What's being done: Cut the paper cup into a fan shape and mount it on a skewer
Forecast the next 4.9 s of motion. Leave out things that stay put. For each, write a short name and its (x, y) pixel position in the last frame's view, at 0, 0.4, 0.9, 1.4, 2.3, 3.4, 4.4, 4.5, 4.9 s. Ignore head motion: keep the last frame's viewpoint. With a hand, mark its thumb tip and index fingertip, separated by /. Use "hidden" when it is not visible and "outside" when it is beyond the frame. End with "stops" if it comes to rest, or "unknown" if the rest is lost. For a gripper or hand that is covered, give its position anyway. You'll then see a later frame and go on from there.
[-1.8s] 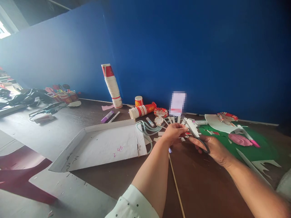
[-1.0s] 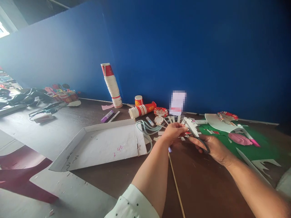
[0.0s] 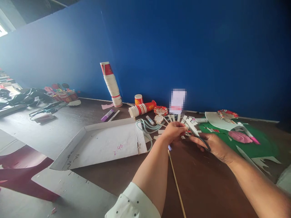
black-handled scissors: (196, 136) (197, 136) (197, 139) (216, 125) (209, 127) (201, 126) (216, 125) (215, 125) (213, 126)
paper cup cut into fan strips: (184, 124) (184, 124) (184, 125) (182, 123) (192, 126) (188, 126) (192, 127) stops
left hand: (189, 127)/(186, 128) (188, 128)/(186, 128) (184, 124)/(182, 125) (178, 122)/(177, 122) (195, 132)/(193, 132) (194, 130)/(193, 131) (182, 125)/(184, 121) (187, 125)/(188, 124) (203, 131)/(194, 133)
right hand: (189, 138)/(190, 141) (189, 138)/(191, 143) (189, 142)/(187, 139) (204, 127)/(203, 124) (201, 129)/(201, 124) (198, 131)/(197, 124) (205, 127)/(206, 121) (204, 128)/(205, 122) (202, 128)/(202, 122)

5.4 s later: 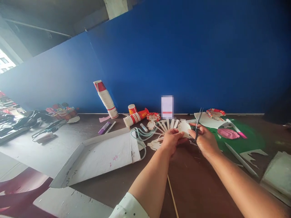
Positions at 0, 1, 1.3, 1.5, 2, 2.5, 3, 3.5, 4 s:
black-handled scissors: (197, 127) (190, 129) (184, 136) stops
paper cup cut into fan strips: (179, 128) (174, 127) (170, 126) (171, 126) (174, 127) stops
left hand: (187, 131)/(180, 133) (179, 126)/(176, 128) (171, 123)/(169, 126) (174, 124)/(172, 127) (179, 126)/(177, 129) stops
right hand: (187, 130)/(188, 124) (184, 132)/(183, 131) (180, 140)/(177, 136) (180, 140)/(177, 137) (181, 137)/(181, 140) stops

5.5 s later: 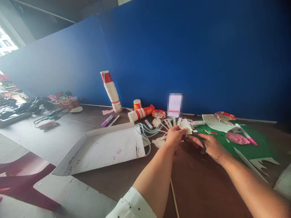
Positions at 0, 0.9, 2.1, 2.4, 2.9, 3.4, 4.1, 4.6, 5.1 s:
right hand: (189, 137)/(187, 139) (188, 137)/(190, 142) (189, 136)/(188, 141) (188, 136)/(190, 143) (188, 136)/(193, 145) (188, 136)/(193, 145) (189, 136)/(192, 144) (188, 137)/(193, 145) (188, 136)/(194, 146)

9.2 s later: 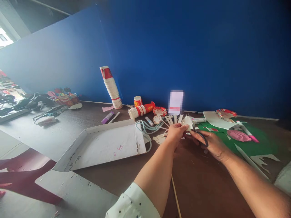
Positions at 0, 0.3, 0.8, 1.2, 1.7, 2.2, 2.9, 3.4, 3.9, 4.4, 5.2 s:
black-handled scissors: (196, 134) (196, 133) (195, 133) (196, 133) (195, 133) (195, 133) (195, 133) (195, 133) (195, 134) (200, 129) (206, 125)
paper cup cut into fan strips: (184, 124) (185, 123) (184, 124) (184, 123) (184, 123) (184, 124) (184, 124) (184, 124) (182, 124) (178, 124) (185, 126)
left hand: (189, 125)/(188, 128) (189, 125)/(189, 128) (191, 123)/(188, 127) (192, 123)/(189, 128) (190, 123)/(189, 127) (190, 124)/(189, 128) (190, 125)/(189, 128) (190, 125)/(189, 128) (188, 122)/(184, 127) (180, 119)/(178, 122) (195, 126)/(190, 128)
right hand: (190, 132)/(193, 141) (191, 132)/(194, 141) (191, 134)/(190, 139) (190, 132)/(192, 140) (190, 134)/(190, 140) (190, 133)/(192, 140) (190, 133)/(193, 141) (189, 133)/(194, 141) (188, 135)/(190, 141) (191, 131)/(190, 129) (194, 130)/(194, 123)

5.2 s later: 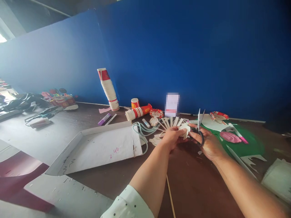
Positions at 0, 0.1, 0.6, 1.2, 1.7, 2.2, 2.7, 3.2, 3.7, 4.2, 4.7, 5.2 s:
left hand: (190, 128)/(184, 130) (190, 128)/(185, 130) (189, 128)/(185, 131) (190, 129)/(185, 131) (189, 127)/(185, 130) (190, 128)/(185, 130) (192, 128)/(184, 131) (191, 130)/(185, 131) (192, 130)/(187, 132) (192, 130)/(187, 131) (189, 126)/(184, 129) (183, 126)/(182, 127)

